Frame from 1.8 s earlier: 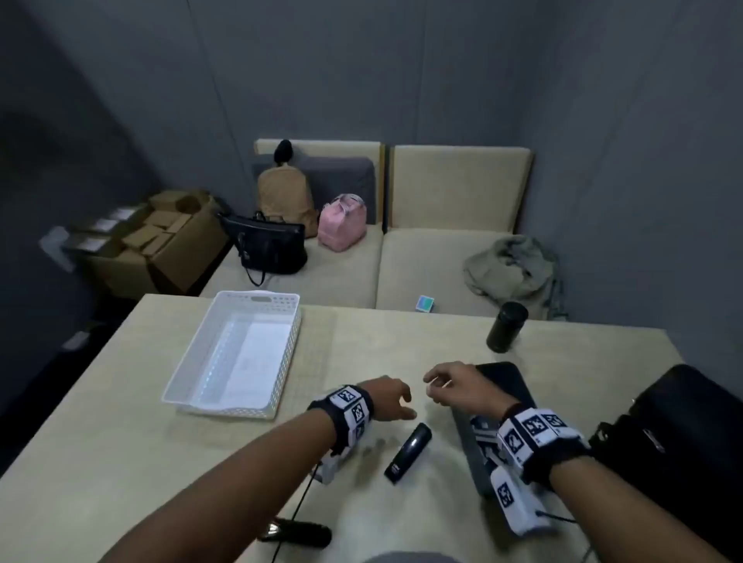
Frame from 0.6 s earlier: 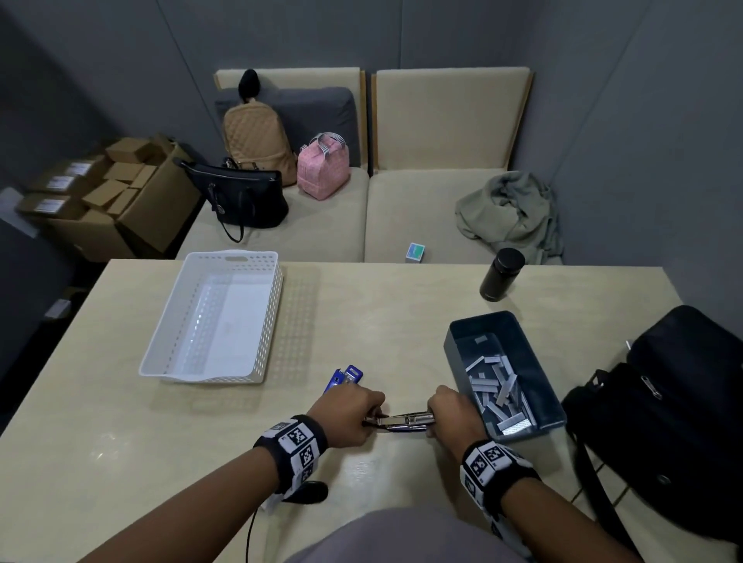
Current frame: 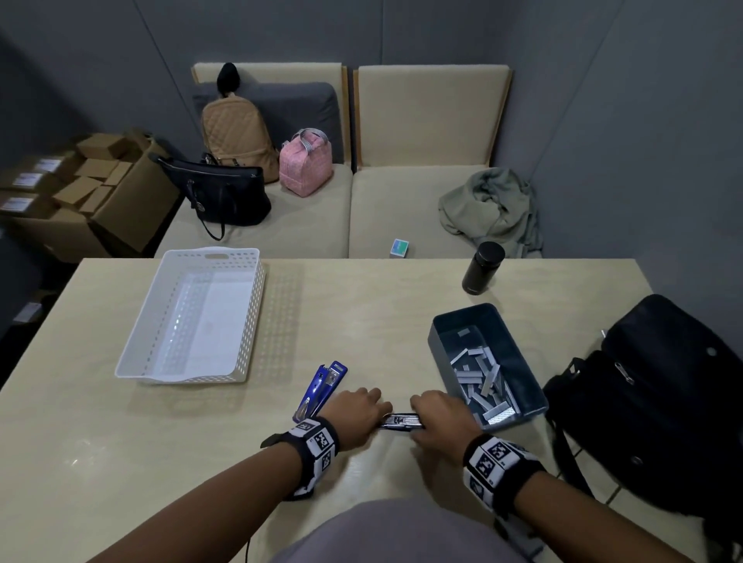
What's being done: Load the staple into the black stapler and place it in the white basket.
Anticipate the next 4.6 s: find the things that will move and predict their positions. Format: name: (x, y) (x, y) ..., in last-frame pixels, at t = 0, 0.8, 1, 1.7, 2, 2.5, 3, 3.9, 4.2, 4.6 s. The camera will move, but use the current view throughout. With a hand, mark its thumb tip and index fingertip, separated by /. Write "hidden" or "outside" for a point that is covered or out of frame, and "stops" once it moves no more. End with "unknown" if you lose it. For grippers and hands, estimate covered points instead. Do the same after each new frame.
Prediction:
black stapler: (401, 421) (411, 422) (411, 422) (399, 424) (384, 425) (398, 431) (401, 441) stops
silver staple strip: hidden hidden hidden (410, 378) (404, 397) (425, 415) (428, 423) (404, 429) (402, 429) (412, 425)
left hand: (374, 419)/(381, 409) (376, 412)/(382, 411) (375, 413)/(383, 412) (369, 422)/(374, 420) (365, 429)/(369, 421) (376, 432)/(377, 422) (374, 435)/(402, 424) (376, 436)/(393, 428) (378, 435)/(390, 424) (375, 437)/(389, 430)
right hand: (416, 423)/(419, 412) (476, 374)/(466, 366) (479, 366)/(474, 368) (405, 382)/(400, 380) (407, 400)/(401, 403) (418, 423)/(418, 415) (423, 428)/(422, 421) (410, 427)/(402, 434) (407, 439)/(398, 422) (415, 431)/(412, 429)

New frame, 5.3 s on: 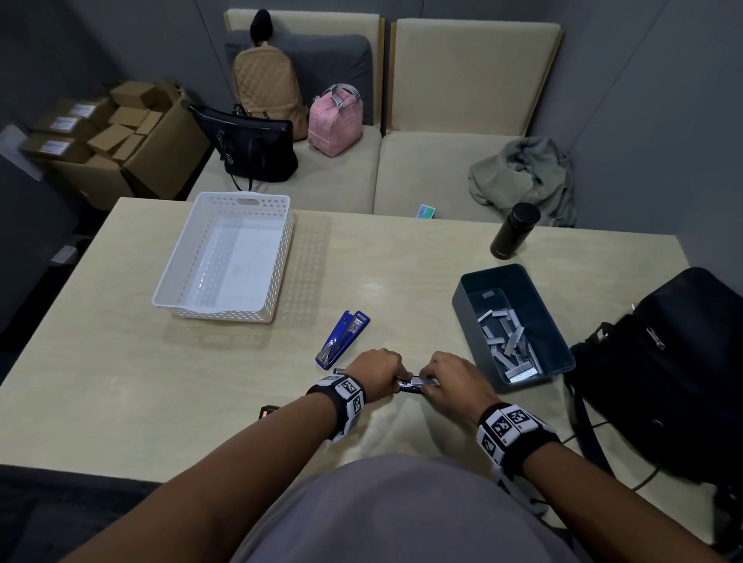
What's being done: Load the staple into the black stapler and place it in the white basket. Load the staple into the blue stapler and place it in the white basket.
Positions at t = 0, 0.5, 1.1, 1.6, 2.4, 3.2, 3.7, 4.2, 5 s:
black stapler: (411, 385) (411, 386) (408, 383) (415, 384) (319, 269) (282, 236) (277, 221) (275, 237) (275, 237)
blue stapler: (342, 339) (342, 339) (342, 339) (342, 339) (342, 339) (336, 343) (340, 339) (377, 372) (421, 357)
left hand: (393, 381)/(401, 381) (394, 380)/(403, 381) (371, 377)/(383, 364) (392, 389)/(402, 364) (322, 268)/(323, 269) (271, 223)/(274, 228) (270, 217)/(270, 210) (373, 354)/(366, 340) (388, 365)/(402, 358)
right hand: (422, 379)/(424, 381) (425, 381)/(423, 379) (442, 392)/(437, 382) (456, 394)/(428, 361) (301, 307)/(301, 284) (323, 313)/(315, 298) (345, 323)/(331, 314) (420, 357)/(402, 348) (436, 384)/(413, 365)

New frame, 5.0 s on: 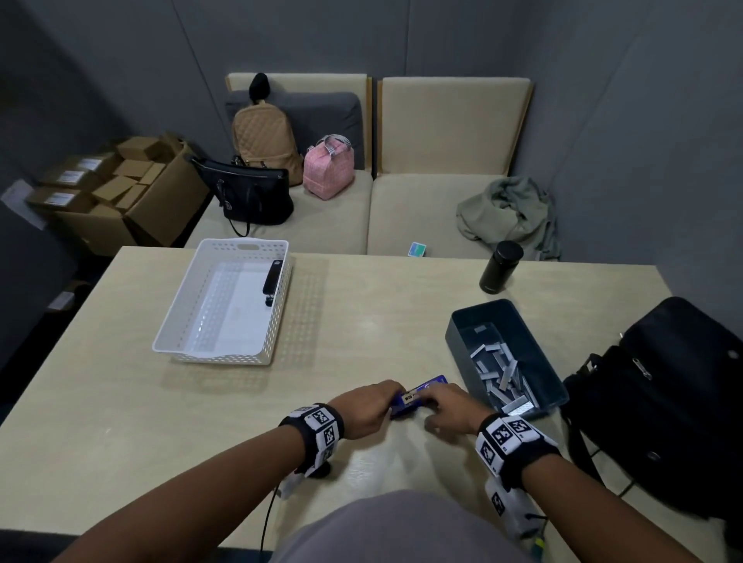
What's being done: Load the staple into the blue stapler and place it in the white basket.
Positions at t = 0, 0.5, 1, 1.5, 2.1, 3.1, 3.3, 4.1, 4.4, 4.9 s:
blue stapler: (417, 396) (420, 383) (417, 392) (406, 408) (421, 414) (413, 414) (415, 414) (419, 416) (410, 414) (412, 414)
silver staple strip: hidden hidden hidden hidden hidden (484, 351) (483, 324) hidden hidden (427, 385)
left hand: (384, 406)/(397, 398) (411, 402)/(407, 380) (422, 405)/(409, 387) (359, 381)/(361, 378) (421, 404)/(400, 400) (404, 406)/(394, 399) (409, 407)/(396, 401) (419, 409)/(399, 396) (396, 404)/(383, 397) (393, 404)/(385, 399)
right hand: (433, 424)/(409, 405) (427, 401)/(421, 407) (432, 399)/(421, 390) (429, 416)/(441, 412) (441, 395)/(434, 386) (487, 359)/(479, 347) (490, 327)/(474, 314) (441, 412)/(440, 409) (433, 419)/(436, 413) (435, 391)/(422, 380)

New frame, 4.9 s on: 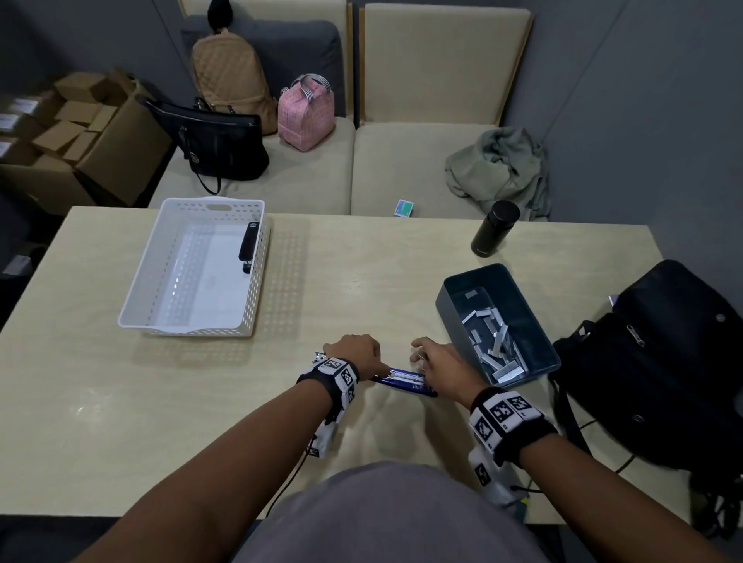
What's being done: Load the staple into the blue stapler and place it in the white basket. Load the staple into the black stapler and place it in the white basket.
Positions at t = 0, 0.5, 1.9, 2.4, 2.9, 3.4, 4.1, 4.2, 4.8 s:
blue stapler: (402, 380) (392, 378) (382, 374) (404, 381) (412, 384) (369, 363) (211, 245) (210, 246) (241, 232)
silver staple strip: (418, 353) (399, 373) hidden hidden hidden hidden hidden hidden hidden
left hand: (383, 373)/(374, 367) (383, 370)/(376, 367) (334, 372)/(338, 353) (385, 368)/(379, 354) (381, 377)/(392, 360) (346, 343)/(349, 315) (203, 226)/(209, 245) (209, 226)/(206, 247) (225, 224)/(222, 231)
right hand: (427, 360)/(413, 348) (410, 379)/(401, 365) (414, 385)/(408, 362) (428, 407)/(422, 374) (411, 416)/(418, 371) (352, 366)/(364, 372) (231, 247)/(226, 258) (253, 267)/(258, 277) (318, 309)/(316, 310)

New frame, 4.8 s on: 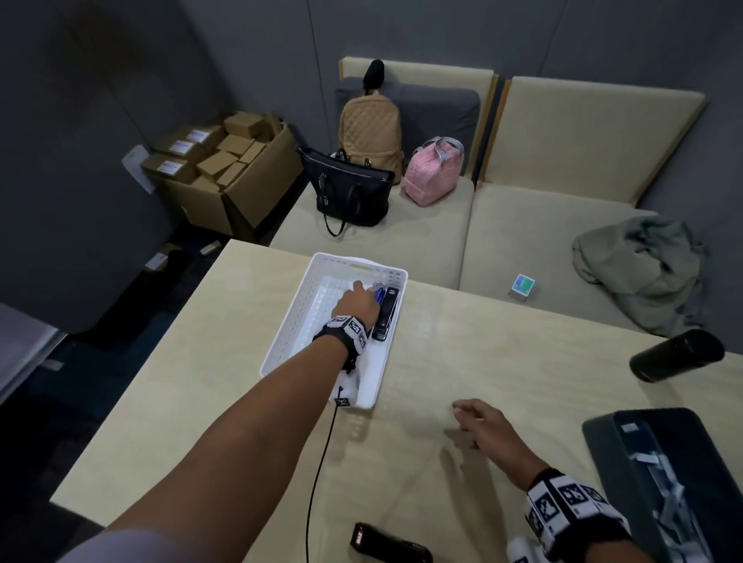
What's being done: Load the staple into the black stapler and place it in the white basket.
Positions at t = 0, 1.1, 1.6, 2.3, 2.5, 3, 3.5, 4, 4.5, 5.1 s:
blue stapler: (377, 297) (368, 313) stops
black stapler: (391, 546) (505, 512) (519, 511) (518, 500) (518, 501) (501, 508) (498, 508) stops
left hand: (369, 291)/(361, 294) (513, 545)/(501, 521) (470, 502)/(476, 492) (508, 521)/(501, 489) (499, 517)/(503, 489) (486, 527)/(490, 497) (486, 528)/(491, 501) stops
right hand: (456, 410)/(450, 408) (538, 538)/(528, 526) (563, 548)/(568, 538) (618, 478)/(599, 460) (682, 469)/(671, 454) (638, 496)/(619, 467) (668, 489)/(656, 487) (678, 530)/(663, 515) (696, 518)/(676, 522) (653, 529)/(657, 510)

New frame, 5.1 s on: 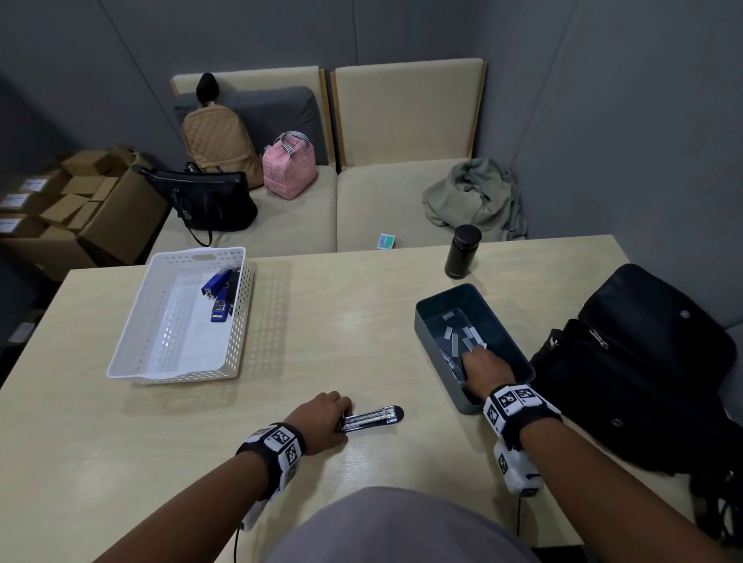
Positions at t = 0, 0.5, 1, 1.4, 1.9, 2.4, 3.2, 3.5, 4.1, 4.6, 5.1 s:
black stapler: (367, 419) (368, 419) (368, 420) (360, 432) (375, 433) (369, 433) (346, 435) (342, 435) (335, 432) (334, 424) (330, 426)
silver staple strip: hidden hidden (388, 320) (371, 411) (371, 411) (371, 411) hidden hidden (357, 395) (335, 407) (329, 419)
left hand: (344, 433)/(348, 410) (343, 433)/(347, 411) (343, 435)/(346, 413) (336, 447)/(339, 426) (383, 427)/(361, 420) (372, 430)/(358, 427) (334, 434)/(326, 428) (331, 432)/(324, 426) (330, 429)/(322, 424) (332, 419)/(323, 417) (332, 421)/(323, 420)
right hand: (465, 379)/(469, 365) (471, 364)/(464, 354) (390, 324)/(383, 314) (391, 387)/(381, 384) (390, 441)/(390, 432) (382, 432)/(388, 428) (369, 431)/(376, 424) (370, 431)/(367, 424) (374, 399)/(376, 402) (353, 414)/(345, 411) (348, 421)/(346, 412)

